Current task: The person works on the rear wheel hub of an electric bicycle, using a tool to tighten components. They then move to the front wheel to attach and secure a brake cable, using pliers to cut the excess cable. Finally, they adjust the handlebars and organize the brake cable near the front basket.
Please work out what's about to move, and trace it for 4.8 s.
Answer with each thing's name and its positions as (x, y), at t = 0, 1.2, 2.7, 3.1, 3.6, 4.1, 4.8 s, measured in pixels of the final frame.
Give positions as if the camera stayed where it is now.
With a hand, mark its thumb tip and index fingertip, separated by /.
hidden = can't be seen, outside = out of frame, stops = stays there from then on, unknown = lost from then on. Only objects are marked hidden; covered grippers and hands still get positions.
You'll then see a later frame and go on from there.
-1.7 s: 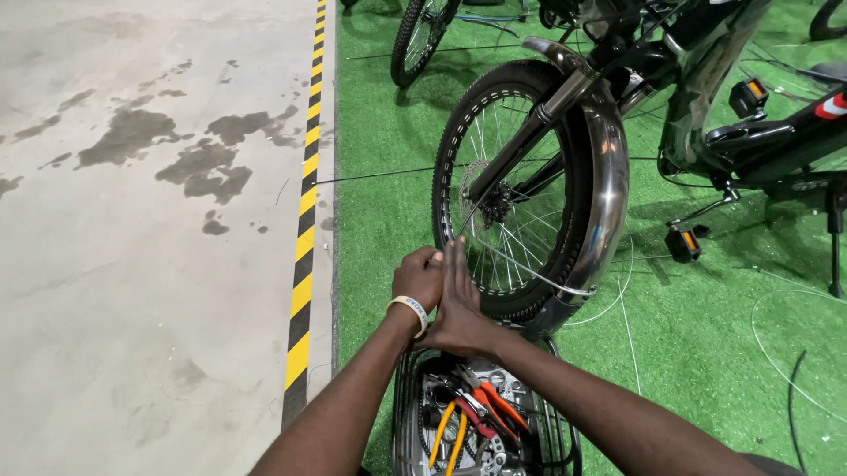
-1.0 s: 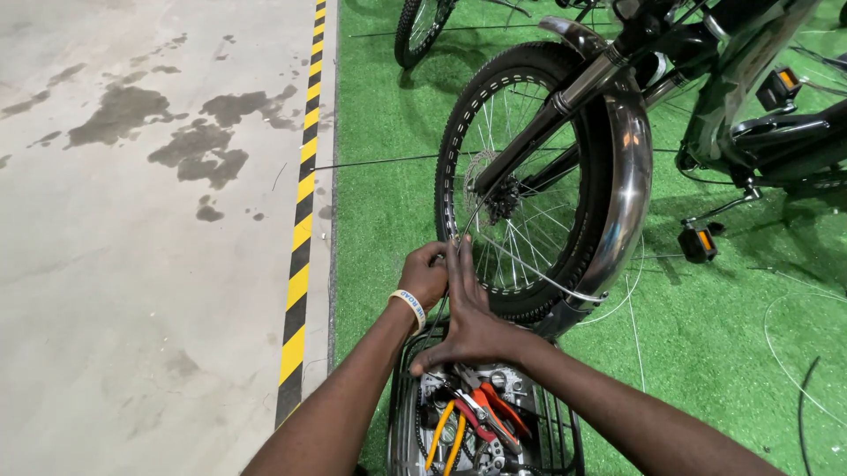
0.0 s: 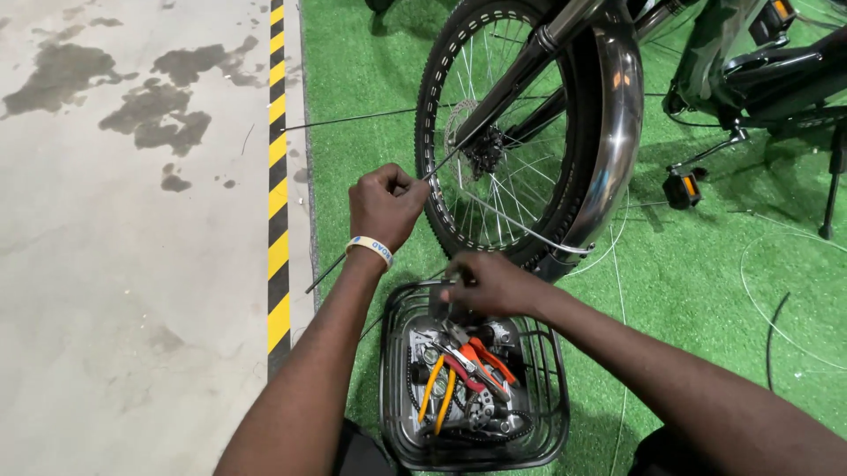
orange-handled pliers: (478, 354) (478, 354) (469, 350) (463, 347) (460, 286) (452, 222) (458, 214)
black brake cable: (410, 193) (458, 233) (431, 199) (418, 196) (413, 182) (421, 183) (431, 187)
left hand: (421, 188)/(417, 196) (462, 219)/(462, 224) (431, 203)/(426, 218) (421, 199)/(425, 206) (410, 186)/(414, 193) (417, 188)/(414, 192) (426, 197)/(426, 203)
right hand: (442, 301)/(449, 282) (460, 250)/(465, 251) (477, 385)/(487, 357) (464, 353)/(482, 355) (458, 298)/(449, 298) (458, 261)/(445, 229) (463, 256)/(458, 238)

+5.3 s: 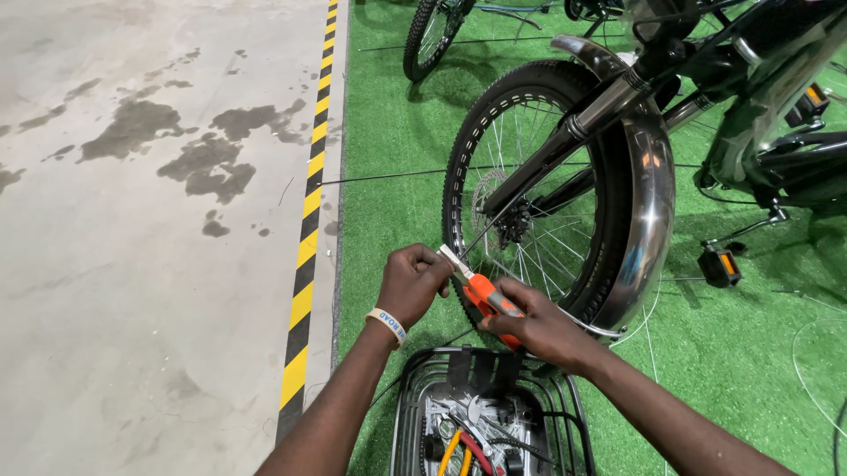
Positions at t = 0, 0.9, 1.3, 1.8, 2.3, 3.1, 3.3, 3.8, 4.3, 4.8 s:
orange-handled pliers: (482, 291) (477, 288) (476, 293) (474, 307) (489, 406) (487, 434) stops
black brake cable: (457, 260) (471, 263) (473, 267) (471, 266) (478, 269) (479, 305) (486, 318) (497, 319) (479, 327) (361, 305)
left hand: (451, 272)/(451, 274) (450, 265)/(448, 274) (449, 270)/(450, 277) (447, 270)/(451, 270) (458, 270)/(464, 271) (471, 291)/(475, 281) (477, 302)/(478, 293) (485, 304)/(486, 295) (482, 282)/(488, 283) (440, 363)/(412, 345)
right hand: (486, 332)/(487, 317) (475, 317)/(483, 326) (473, 322)/(475, 329) (476, 330)/(468, 306) (501, 418)/(503, 419) (493, 352)/(495, 339) (496, 321)/(495, 321) (473, 333)/(477, 340) (467, 335)/(463, 341) (514, 417)/(541, 408)

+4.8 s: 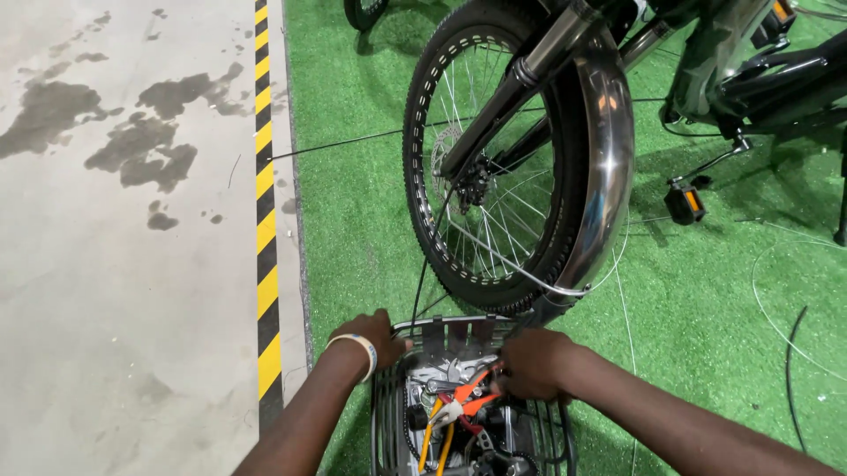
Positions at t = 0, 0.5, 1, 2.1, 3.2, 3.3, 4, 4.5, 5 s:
black wire basket of tools: (471, 403) (470, 414) outside outside outside outside outside outside outside
left hand: (411, 345)/(383, 328) (414, 408)/(369, 395) outside outside outside outside outside outside outside
right hand: (490, 390)/(517, 375) (518, 405)/(565, 384) outside outside outside outside outside outside outside

